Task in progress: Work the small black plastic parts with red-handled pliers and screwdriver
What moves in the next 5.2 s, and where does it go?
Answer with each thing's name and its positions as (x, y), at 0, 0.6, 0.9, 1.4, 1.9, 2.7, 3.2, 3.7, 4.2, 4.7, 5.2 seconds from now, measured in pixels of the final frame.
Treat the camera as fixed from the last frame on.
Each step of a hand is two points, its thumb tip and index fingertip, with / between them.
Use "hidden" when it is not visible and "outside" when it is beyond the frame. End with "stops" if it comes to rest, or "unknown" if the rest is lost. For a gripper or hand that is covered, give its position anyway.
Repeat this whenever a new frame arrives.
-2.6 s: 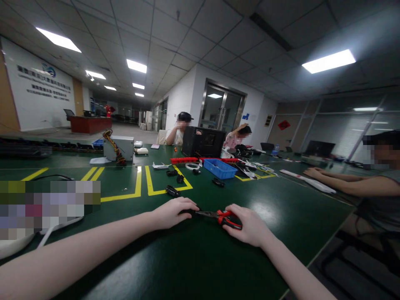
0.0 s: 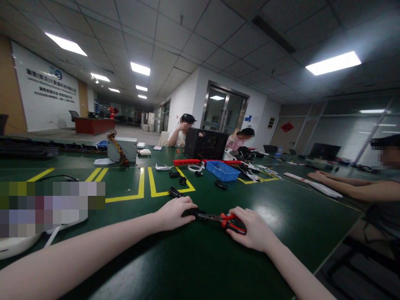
red-handled pliers: (224, 220) (224, 219) (224, 219) (223, 216) (222, 191) (223, 184) (219, 185) (217, 188) (216, 188) (229, 193) (224, 195)
small black plastic part: (197, 213) (197, 213) (196, 212) (195, 211) (197, 210) (209, 207) (209, 207) (209, 207) (209, 207) (209, 207) (202, 209)
left hand: (194, 218)/(199, 207) (195, 215)/(200, 208) (195, 215)/(198, 208) (195, 215)/(197, 208) (195, 210)/(198, 204) (199, 212)/(200, 199) (68, 249)/(89, 240) (60, 229)/(92, 220) (169, 209)/(180, 202) (206, 211)/(208, 204) (195, 209)/(199, 208)
right hand: (229, 229)/(229, 218) (229, 228)/(228, 218) (229, 228)/(228, 217) (229, 224)/(227, 208) (225, 198)/(227, 186) (225, 191)/(228, 178) (221, 192)/(223, 179) (218, 196)/(218, 181) (218, 195)/(218, 182) (232, 196)/(228, 189) (220, 199)/(224, 195)

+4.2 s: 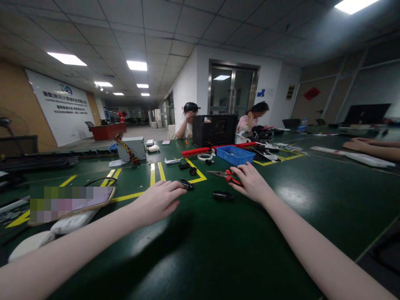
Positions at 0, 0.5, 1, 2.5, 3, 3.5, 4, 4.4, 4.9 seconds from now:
red-handled pliers: (228, 175) (243, 178) (238, 182) (228, 192) stops
small black plastic part: (223, 196) (222, 196) (215, 199) (210, 197) stops
left hand: (177, 202)/(188, 194) (218, 200)/(220, 193) (206, 199)/(211, 198) stops
right hand: (231, 182)/(229, 169) (248, 182)/(242, 174) (234, 186)/(238, 181) (227, 186)/(230, 191) (222, 199)/(229, 193) (222, 198)/(230, 195) (222, 198)/(230, 194) stops

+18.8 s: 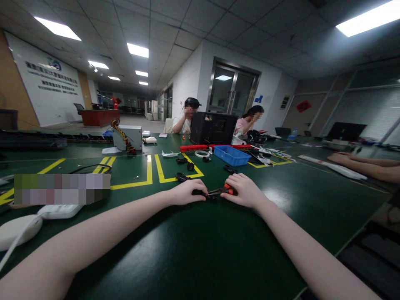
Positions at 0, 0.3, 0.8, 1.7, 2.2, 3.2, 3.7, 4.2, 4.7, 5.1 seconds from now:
right hand: (222, 194)/(229, 190) (221, 195)/(230, 192) (222, 195)/(231, 193) (222, 194)/(231, 193) (219, 197)/(227, 193) (224, 187)/(228, 191) stops

